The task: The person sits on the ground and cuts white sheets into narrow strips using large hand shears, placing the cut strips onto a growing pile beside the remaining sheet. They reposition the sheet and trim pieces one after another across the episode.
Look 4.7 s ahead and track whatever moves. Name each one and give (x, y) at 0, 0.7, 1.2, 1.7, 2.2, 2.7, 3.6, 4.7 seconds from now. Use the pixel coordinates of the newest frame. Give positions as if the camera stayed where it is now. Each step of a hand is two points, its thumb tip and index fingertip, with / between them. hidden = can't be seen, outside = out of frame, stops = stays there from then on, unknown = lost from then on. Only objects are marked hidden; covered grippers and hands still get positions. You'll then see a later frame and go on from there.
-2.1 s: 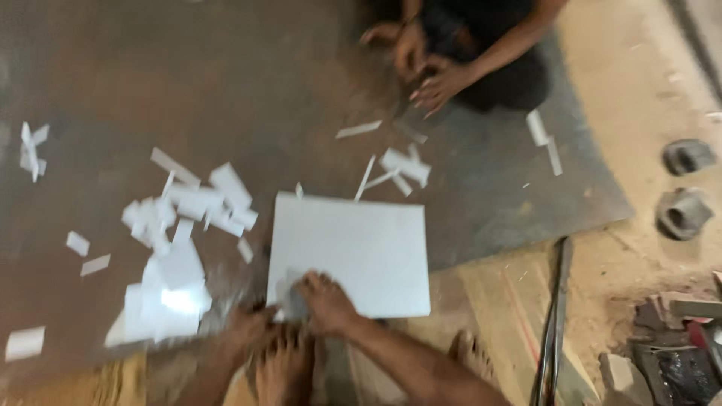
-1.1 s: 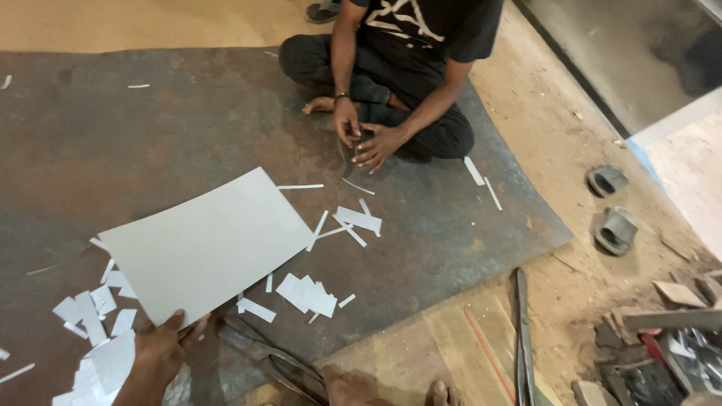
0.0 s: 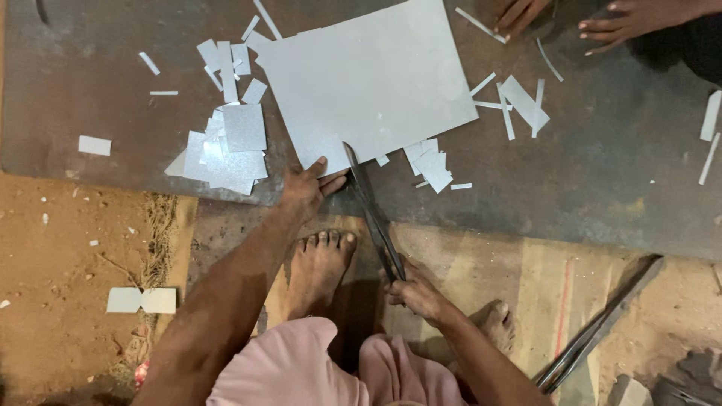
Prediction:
large white metal sheet: (367, 88) (366, 86) (378, 99) (377, 99) (390, 111) (392, 113) (406, 134) (413, 142)
large black hand shears: (373, 220) (368, 215) (372, 212) (375, 216) (374, 206) (375, 211) (383, 202) (385, 184)
small square metal template: (322, 153) (322, 157) (331, 164) (334, 165) (342, 177) (343, 178) (357, 197) (361, 203)
left hand: (324, 157)/(321, 154) (322, 160)/(320, 160) (333, 171)/(334, 170) (334, 174)/(333, 176) (342, 186)/(346, 188) (342, 186)/(344, 189) (353, 204)/(357, 205) (359, 208)/(368, 212)
right hand: (391, 287)/(383, 269) (379, 268)/(381, 265) (379, 261)/(381, 265) (384, 275)/(381, 263) (380, 257)/(378, 262) (386, 263)/(384, 259) (383, 250)/(381, 256) (385, 224)/(380, 227)

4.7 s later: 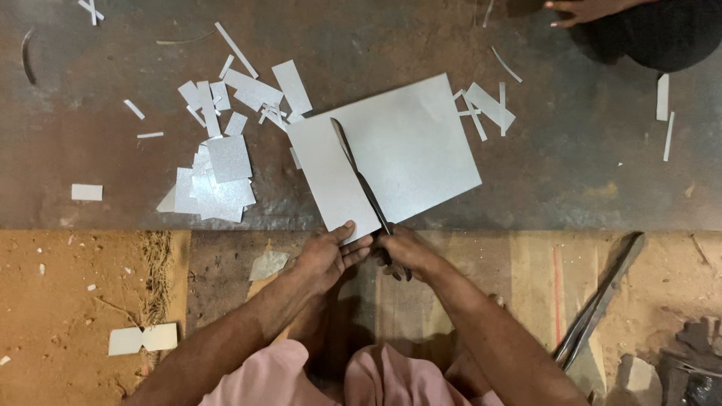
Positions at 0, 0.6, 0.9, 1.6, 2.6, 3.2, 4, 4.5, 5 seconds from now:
large white metal sheet: (386, 156) (406, 151) (421, 150) stops
large black hand shears: (370, 197) (375, 191) (382, 203) (384, 206) (381, 228) (374, 229) (375, 229) (361, 237) (371, 244)
small square metal template: (349, 218) (355, 217) (350, 214) (351, 178) (319, 166) (330, 179) (335, 189) (263, 173) (213, 178)
white metal strip: hidden hidden (337, 159) (408, 132) (359, 143) (372, 155) (376, 169) (389, 163) (385, 168)
left hand: (348, 223)/(357, 226) (350, 220)/(361, 225) (352, 218)/(357, 218) (342, 182)/(341, 177) (308, 169)/(307, 170) (320, 181)/(321, 180) (326, 190)/(327, 190) (261, 173)/(257, 164) (211, 172)/(196, 169)
right hand: (374, 235)/(371, 238) (369, 219)/(373, 220) (368, 218)/(368, 217) (377, 178)/(381, 172) (408, 284)/(407, 262) (395, 282)/(398, 283) (389, 269)/(391, 271) (377, 255)/(398, 253) (381, 197)/(376, 155)

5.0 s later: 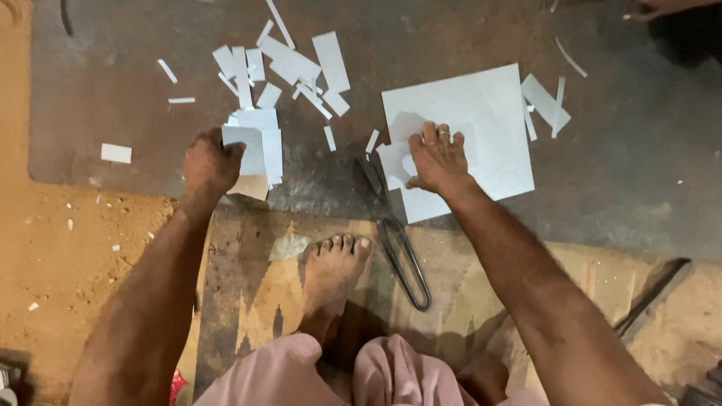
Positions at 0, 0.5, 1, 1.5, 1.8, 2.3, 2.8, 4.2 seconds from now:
small square metal template: (243, 150) (316, 147) (381, 174) (384, 191) (335, 138) (312, 131) (348, 160) (358, 179)
white metal strip: (420, 158) (442, 175) (419, 196) (419, 208) (371, 122) (337, 113) (375, 147) (391, 168)
small white metal square: (245, 158) (262, 154) stops
left hand: (241, 143)/(226, 139) (300, 146)/(296, 148) (370, 168)/(373, 152) (370, 184)/(383, 161) (318, 144)/(317, 131) (297, 136)/(289, 112) (333, 162)/(331, 140) (347, 182)/(350, 165)
right hand: (412, 188)/(412, 143) (435, 200)/(460, 154) (438, 194)/(431, 182) (424, 196)/(415, 182) (419, 216)/(439, 198) (409, 282)/(413, 277) (420, 284)/(419, 260) (409, 278)/(410, 282)

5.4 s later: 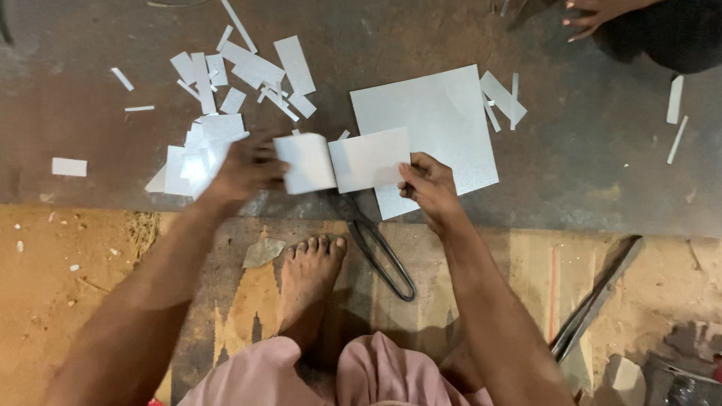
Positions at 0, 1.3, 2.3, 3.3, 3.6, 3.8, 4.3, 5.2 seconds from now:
large white metal sheet: (431, 130) (431, 130) (431, 130) (431, 130) (424, 140) (423, 140) (417, 138) (414, 131)
large black hand shears: (370, 237) (361, 226) (353, 223) (371, 229) stops
small square metal template: (305, 162) (274, 147) (305, 169) (215, 164) (204, 162) (239, 155) (328, 184) (319, 138)
white metal strip: (370, 160) (278, 145) (302, 170) (361, 163) stops
left hand: (283, 165)/(282, 144) (258, 153)/(254, 132) (291, 173)/(289, 154) (209, 157)/(198, 141) (200, 150)/(186, 146) (225, 153)/(218, 148) (312, 186)/(311, 182) (353, 169)/(348, 170)
right hand: (401, 168)/(398, 169) (387, 293)/(384, 277) (381, 272)/(386, 272) (449, 202)/(469, 193) (453, 190)/(503, 161) (456, 183)/(502, 163) (450, 170)/(490, 155) (458, 163)/(461, 174)

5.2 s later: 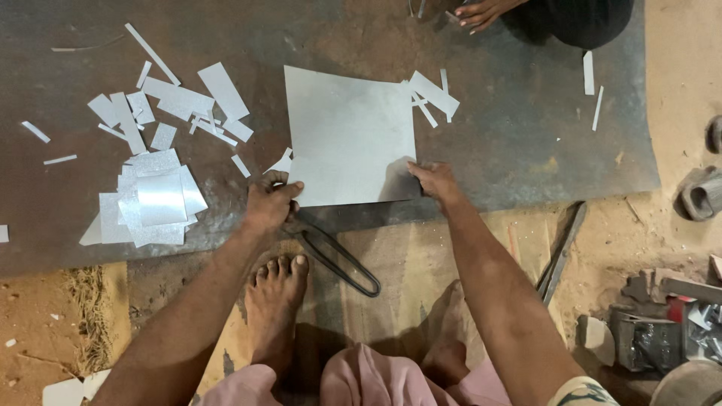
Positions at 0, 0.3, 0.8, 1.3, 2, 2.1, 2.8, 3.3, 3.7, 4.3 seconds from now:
large white metal sheet: (351, 138) (341, 134) (265, 168) (264, 168) (268, 156) (270, 151) (235, 103) (266, 120) (266, 122) (276, 130)
large black hand shears: (319, 245) (319, 245) hidden hidden hidden (275, 243) (320, 238) (319, 237) stops
small square metal template: (261, 159) (254, 143) (255, 234) (251, 235) (259, 224) (255, 215) (229, 169) (261, 189) (264, 188) (271, 198)
left hand: (301, 184)/(297, 186) (247, 165)/(243, 168) (239, 248)/(230, 244) (250, 264)/(233, 250) (266, 227)/(259, 216) (270, 224)/(257, 209) (234, 175)/(226, 171) (263, 189)/(263, 187) (266, 190)/(263, 188) (275, 200)/(275, 200)
right hand: (405, 161)/(410, 171) (398, 167)/(396, 170) (288, 251)/(292, 231) (287, 242)/(262, 221) (302, 243)/(290, 218) (308, 249)/(312, 220) (365, 302)/(362, 288) (357, 291)/(352, 273) (345, 280)/(350, 286) (343, 283)/(348, 286)

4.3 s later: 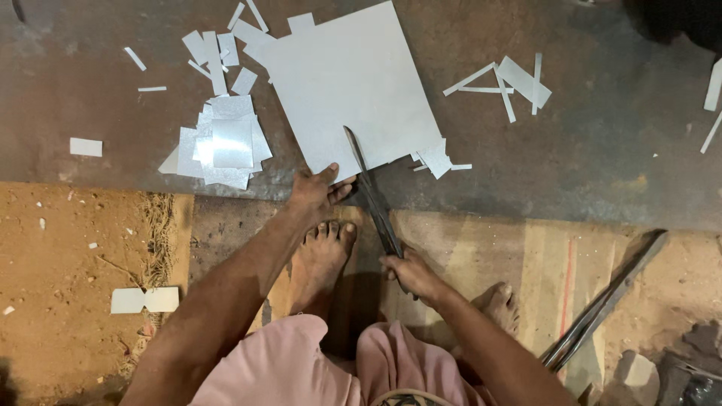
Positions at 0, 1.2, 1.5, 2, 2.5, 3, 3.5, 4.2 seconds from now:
large white metal sheet: (351, 92) (356, 110) (356, 112) (365, 120) (368, 125) (372, 129) (380, 130) (412, 131)
large black hand shears: (376, 205) (369, 192) (369, 194) (373, 190) (375, 181) (373, 183) (373, 167) (372, 157)
small square metal template: (332, 161) (336, 175) (338, 178) (346, 186) (349, 189) (353, 195) (356, 194) (360, 197)
left hand: (335, 164)/(334, 164) (340, 181)/(345, 181) (340, 182)/(345, 184) (349, 189)/(352, 190) (351, 193)/(351, 190) (352, 199)/(355, 194) (355, 198)/(361, 197) (360, 197)/(363, 195)
right hand: (384, 259)/(388, 263) (378, 242)/(380, 246) (382, 240)/(382, 238) (378, 233)/(379, 241) (382, 239)/(380, 232) (381, 225)/(379, 215) (372, 201)/(373, 200) (374, 205)/(374, 184)

